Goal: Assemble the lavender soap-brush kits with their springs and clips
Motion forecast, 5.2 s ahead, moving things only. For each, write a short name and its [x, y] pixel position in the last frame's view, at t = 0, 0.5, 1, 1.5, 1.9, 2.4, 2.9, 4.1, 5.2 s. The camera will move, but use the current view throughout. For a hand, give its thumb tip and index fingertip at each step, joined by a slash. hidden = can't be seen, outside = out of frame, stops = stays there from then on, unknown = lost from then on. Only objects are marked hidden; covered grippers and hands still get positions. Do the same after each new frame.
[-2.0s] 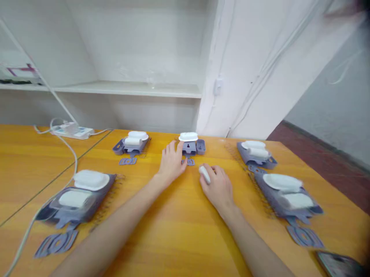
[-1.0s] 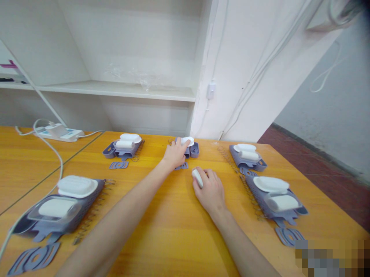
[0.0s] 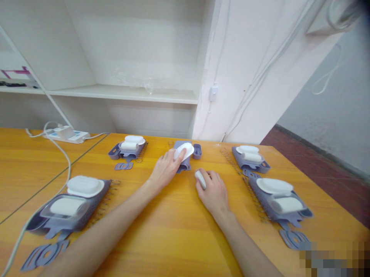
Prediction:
lavender soap-brush housing: [184, 156] [180, 177] [179, 176] [179, 176] [182, 182] [183, 186] [183, 182] stops
white oval brush pad: [184, 152] [182, 174] [181, 174] [181, 176] [182, 181] [181, 184] [180, 178] [165, 168] [160, 164]
white sponge roller: [201, 179] [200, 179] [200, 179] [200, 177] [203, 170] [205, 170] [206, 169] [218, 167] [218, 163]
clear plastic roller cover: hidden hidden hidden hidden hidden hidden hidden [217, 164] [205, 172]
lavender slotted clip plate: [183, 168] hidden hidden hidden [178, 159] stops
left hand: [174, 161]/[185, 149] [170, 183]/[184, 173] [169, 183]/[183, 173] [169, 184]/[183, 175] [171, 189]/[185, 183] [171, 197]/[185, 182] [175, 198]/[181, 174] [166, 172]/[165, 163] [185, 195]/[188, 174]
right hand: [200, 180]/[199, 171] [200, 180]/[199, 171] [201, 180]/[198, 170] [200, 178]/[198, 169] [202, 171]/[201, 164] [203, 170]/[205, 164] [204, 169]/[206, 158] [221, 159]/[214, 161] [216, 162]/[217, 154]

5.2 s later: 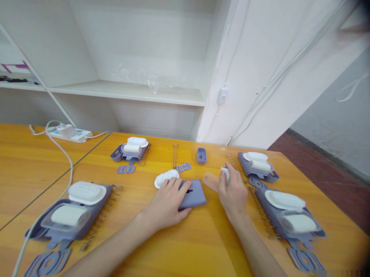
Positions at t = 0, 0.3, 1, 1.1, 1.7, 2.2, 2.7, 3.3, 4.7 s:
lavender soap-brush housing: [191, 194] [187, 193] [188, 193] [188, 192] [189, 195] [189, 195] [188, 193] [188, 191] [181, 183]
white sponge roller: [225, 175] [212, 182] [206, 191] [206, 192] [206, 196] [205, 196] [203, 194] [202, 192] [195, 179]
clear plastic roller cover: [212, 182] [206, 179] [211, 174] [211, 174] [211, 174] [211, 174] [211, 174] [211, 174] [208, 188]
left hand: [190, 209]/[193, 186] [193, 212]/[188, 181] [197, 208]/[192, 180] [197, 209]/[192, 179] [196, 211]/[193, 181] [195, 211]/[193, 180] [194, 209]/[190, 179] [193, 206]/[189, 178] [189, 195]/[180, 170]
right hand: [223, 173]/[225, 164] [212, 179]/[210, 171] [207, 182]/[205, 178] [208, 183]/[206, 180] [206, 188]/[203, 184] [206, 190]/[204, 185] [193, 206]/[203, 178] [192, 203]/[205, 177] [207, 193]/[208, 180]

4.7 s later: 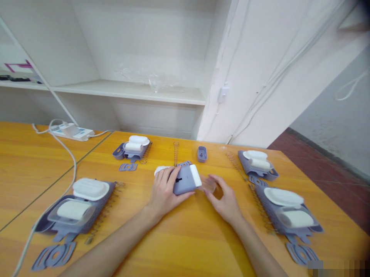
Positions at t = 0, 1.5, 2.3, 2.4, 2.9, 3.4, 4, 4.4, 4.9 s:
lavender soap-brush housing: [182, 180] [194, 195] [192, 192] [191, 192] [196, 185] [198, 184] [198, 183] [195, 186] [196, 191]
white oval brush pad: [163, 171] [163, 171] [163, 171] [163, 171] [168, 170] [164, 166] [164, 168] [177, 170] [189, 183]
clear plastic roller cover: [208, 185] [209, 193] [207, 193] [207, 193] hidden hidden hidden hidden hidden
left hand: [190, 191]/[181, 167] [202, 211]/[198, 181] [187, 185]/[187, 175] [181, 177]/[182, 172] [174, 172]/[173, 169] [166, 169]/[167, 164] [169, 170]/[166, 164] [180, 176]/[181, 167] [193, 189]/[199, 179]
right hand: [207, 189]/[209, 177] [211, 185]/[205, 182] [206, 190]/[204, 179] [201, 195]/[199, 181] [202, 193]/[203, 178] [205, 189]/[205, 177] [208, 186]/[207, 176] [206, 190]/[204, 178] [203, 192]/[202, 180]

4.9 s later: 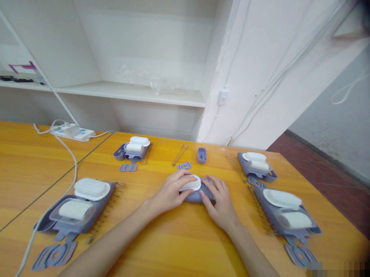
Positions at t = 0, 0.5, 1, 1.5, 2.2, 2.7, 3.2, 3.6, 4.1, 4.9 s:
white oval brush pad: [190, 183] [194, 186] [191, 186] [188, 183] [190, 182] [189, 183] [190, 183] [194, 184] [195, 184] [201, 187]
left hand: [193, 190]/[199, 180] [198, 195]/[203, 180] [193, 195]/[200, 181] [189, 194]/[181, 173] [188, 196]/[180, 174] [187, 194]/[181, 174] [187, 191]/[182, 177] [190, 199]/[184, 178] [191, 198]/[185, 184] [193, 202]/[191, 184]
right hand: [203, 193]/[202, 181] [199, 198]/[202, 178] [197, 199]/[199, 180] [196, 201]/[199, 179] [197, 201]/[200, 178] [198, 199]/[200, 180] [198, 193]/[200, 180] [199, 192]/[201, 179] [195, 199]/[203, 176] [207, 191]/[209, 181]

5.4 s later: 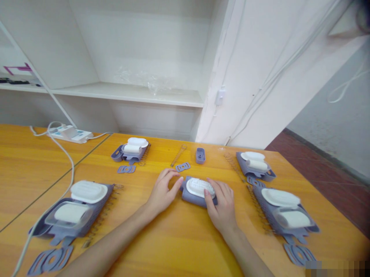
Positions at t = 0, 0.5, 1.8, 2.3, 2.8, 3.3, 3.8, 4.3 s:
lavender soap-brush housing: [199, 194] [195, 195] [207, 180] [208, 171] stops
white oval brush pad: [201, 189] [196, 189] [208, 175] [209, 165] stops
white sponge roller: hidden hidden [226, 184] [225, 173] stops
clear plastic roller cover: hidden hidden [227, 185] [226, 174] stops
long metal coil spring: [179, 155] [179, 155] [212, 177] [218, 174] [217, 175] [224, 192] [220, 194] [220, 196]
lavender slotted clip plate: [183, 167] [183, 167] [183, 167] [181, 168] [183, 171] [191, 180] [193, 184] [192, 188]
left hand: [181, 180]/[183, 178] [175, 165]/[174, 161] [183, 171]/[184, 174] [184, 179]/[182, 174] [180, 179]/[185, 174] [187, 181]/[187, 171] [197, 192]/[199, 183] [198, 195]/[201, 189]
right hand: [207, 192]/[207, 181] [199, 198]/[200, 180] [203, 192]/[203, 189] [207, 188]/[204, 180] [210, 187]/[206, 187] [202, 188]/[201, 184] [200, 188]/[201, 182] [199, 190]/[200, 185]

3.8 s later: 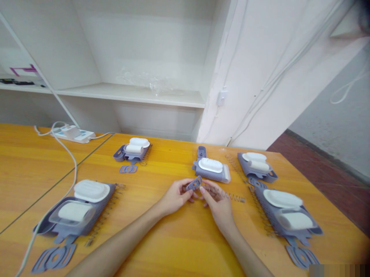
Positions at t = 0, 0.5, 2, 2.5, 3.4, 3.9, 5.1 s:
long metal coil spring: [221, 194] [221, 196] [218, 203] [216, 210] [209, 198] [189, 188] [197, 195]
lavender slotted clip plate: [194, 184] [194, 188] [195, 185] [195, 186] [195, 190] [195, 192] [196, 195]
right hand: [202, 188]/[202, 182] [201, 190]/[201, 186] [198, 194]/[198, 187] [196, 197]/[196, 187] [196, 196]/[197, 188] [201, 190]/[198, 187] [200, 191]/[199, 187]

